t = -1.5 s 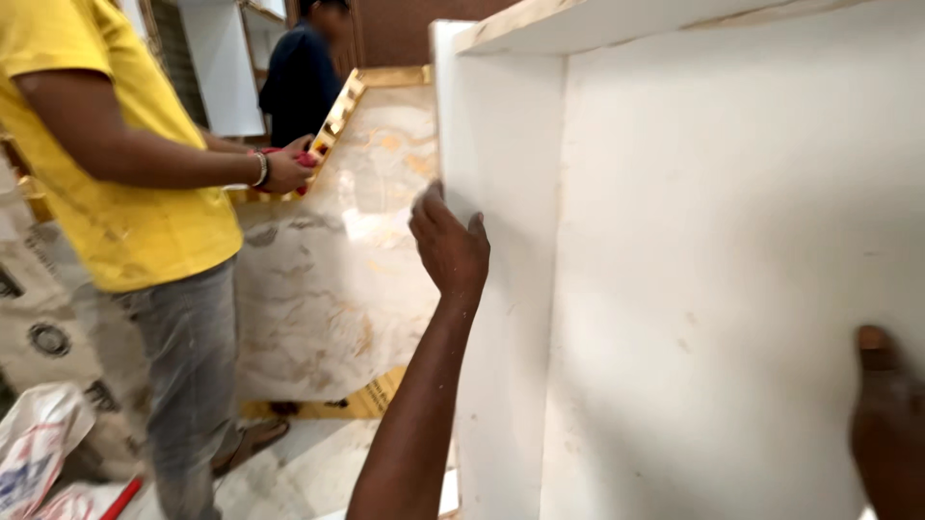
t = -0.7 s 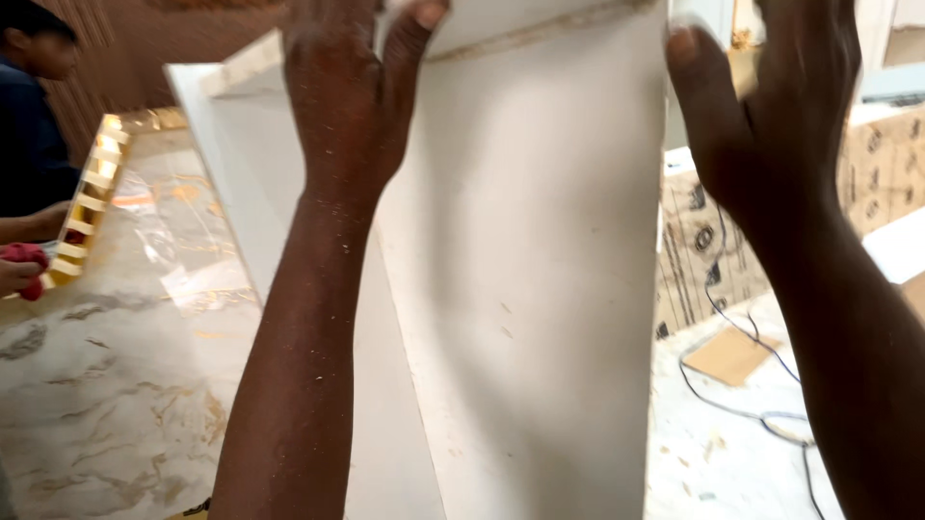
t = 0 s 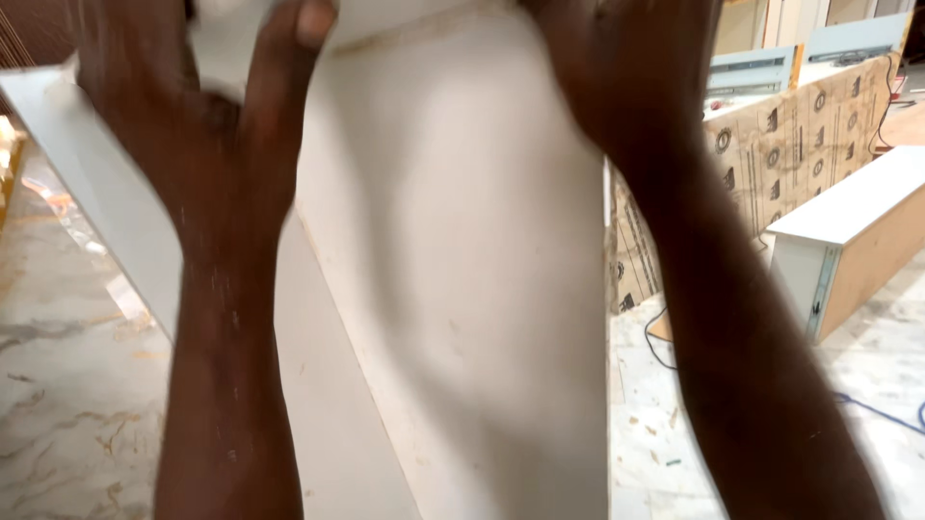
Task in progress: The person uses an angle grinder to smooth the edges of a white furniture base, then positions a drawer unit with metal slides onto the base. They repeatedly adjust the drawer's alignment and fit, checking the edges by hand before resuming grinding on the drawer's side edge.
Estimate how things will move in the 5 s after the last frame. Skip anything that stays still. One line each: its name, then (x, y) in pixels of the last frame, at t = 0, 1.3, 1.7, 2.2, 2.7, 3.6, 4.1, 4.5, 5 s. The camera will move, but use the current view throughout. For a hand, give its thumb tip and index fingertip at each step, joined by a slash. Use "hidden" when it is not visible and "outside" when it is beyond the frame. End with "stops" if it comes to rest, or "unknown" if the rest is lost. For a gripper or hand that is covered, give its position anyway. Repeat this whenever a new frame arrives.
white drawer with metal slide: (412, 274) outside outside outside outside outside outside outside outside
left hand: (290, 68)/(229, 50) outside outside outside outside outside outside outside outside
right hand: (515, 77)/(521, 57) outside outside outside outside outside outside outside outside

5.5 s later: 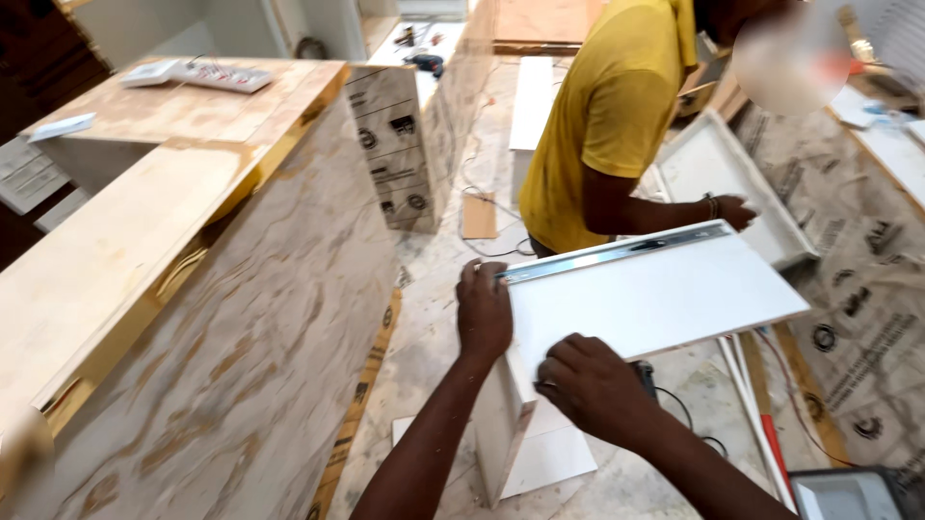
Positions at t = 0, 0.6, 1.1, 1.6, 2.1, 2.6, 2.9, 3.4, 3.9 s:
white drawer with metal slide: (614, 329) (620, 330) (650, 321) (644, 335) (623, 341) (622, 344) (620, 344) (609, 348) (635, 361)
left hand: (502, 281)/(502, 267) (497, 284)/(497, 273) (541, 294)/(532, 281) (537, 300)/(516, 291) (519, 305)/(506, 298) (503, 296)/(491, 297) (493, 284)/(492, 286) (489, 277)/(489, 279) (481, 281)/(473, 280)
right hand: (542, 393)/(547, 382) (541, 399)/(555, 384) (558, 401)/(567, 396) (538, 405)/(537, 395) (520, 426)/(511, 404) (517, 389)/(512, 381) (514, 370)/(508, 362) (520, 360)/(498, 356) (516, 357)/(502, 353)

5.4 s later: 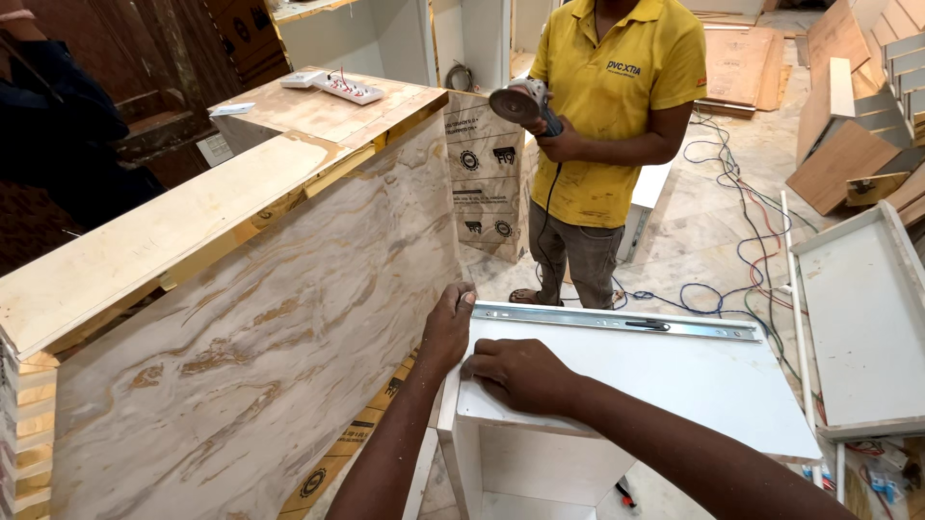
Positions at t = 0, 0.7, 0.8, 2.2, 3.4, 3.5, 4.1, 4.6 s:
right hand: (479, 381)/(474, 377) (478, 387)/(468, 388) (478, 395)/(469, 395) (476, 366)/(467, 369) (473, 367)/(470, 359) (478, 358)/(475, 347) (487, 398)/(462, 383) (488, 371)/(485, 334)

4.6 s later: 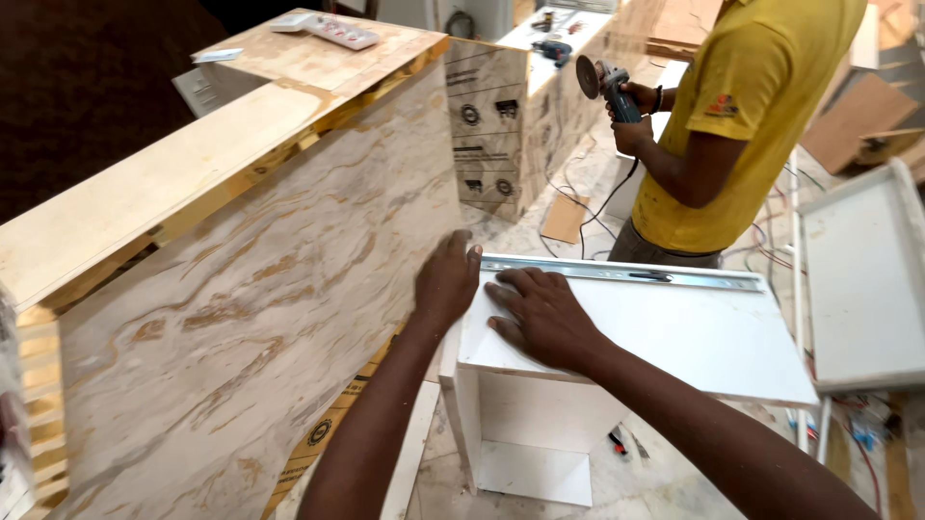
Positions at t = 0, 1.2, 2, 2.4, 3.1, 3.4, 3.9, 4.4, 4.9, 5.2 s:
white drawer with metal slide: (600, 361) (576, 358) (601, 347) (603, 358) (577, 371) (592, 379) (564, 356) (552, 339) (560, 350) (564, 348)
left hand: (476, 247)/(468, 236) (459, 259)/(447, 240) (443, 386)/(412, 357) (446, 386)/(414, 352) (494, 383)/(460, 354) (471, 376)/(441, 362) (438, 414)/(426, 414) (486, 505)/outside (543, 437)/(528, 411) (581, 336)/(527, 293)
right hand: (492, 323)/(489, 286) (726, 354)/(744, 305) unknown

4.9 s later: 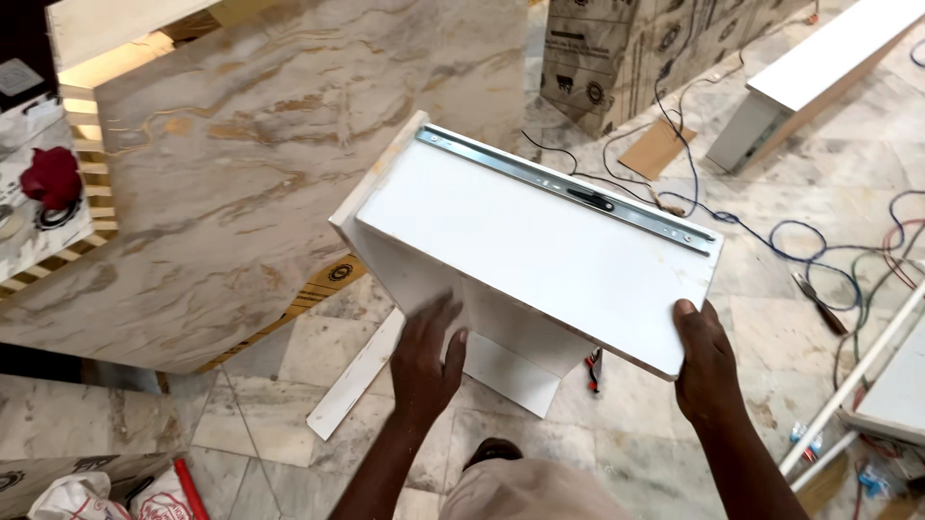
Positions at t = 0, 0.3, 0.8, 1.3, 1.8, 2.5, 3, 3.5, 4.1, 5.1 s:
white drawer with metal slide: (520, 267) (527, 267) (531, 264) (544, 291) (543, 275) (536, 268) (530, 259) (519, 260) (508, 248) (511, 243)
left hand: (456, 331)/(452, 305) (469, 240)/(429, 179) (458, 295)/(446, 236) (377, 270)/(377, 238) (397, 255)/(392, 251) (394, 249)/(397, 245) (384, 241)/(388, 242) (363, 196)/(368, 181) (392, 184)/(384, 169) (393, 183)/(388, 169)
right hand: (685, 303)/(666, 288) (690, 305)/(672, 291) (709, 318)/(692, 305) (740, 336)/(734, 335) (746, 349)/(736, 336) (734, 338)/(776, 322) (605, 340)/(615, 287) (468, 305)/(436, 271) (410, 257)/(406, 251) (414, 252)/(411, 249)

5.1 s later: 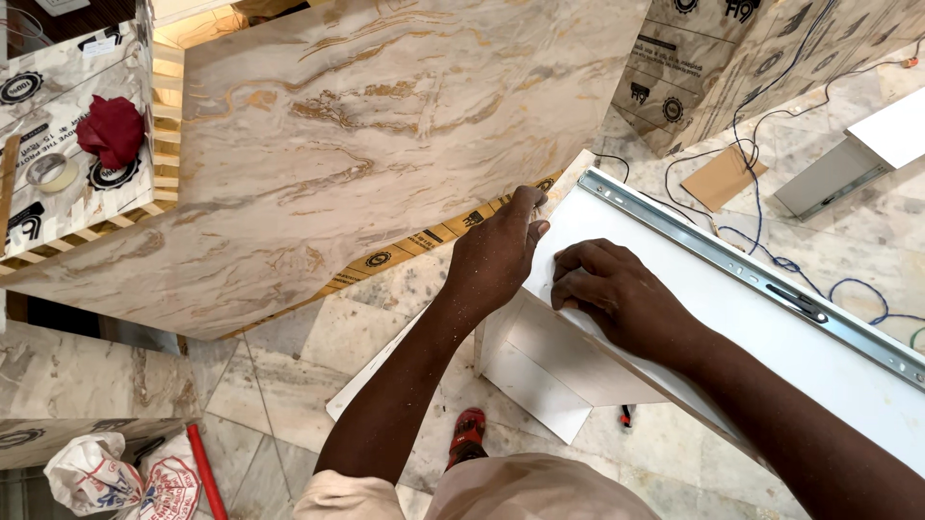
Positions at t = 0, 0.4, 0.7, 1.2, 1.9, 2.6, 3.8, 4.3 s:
right hand: (564, 308)/(561, 304) (566, 313)/(564, 308) (568, 312)/(566, 308) (572, 312)/(569, 310) (558, 316)/(565, 308) (549, 308)/(547, 293) (598, 322)/(588, 328) (607, 333)/(594, 333)

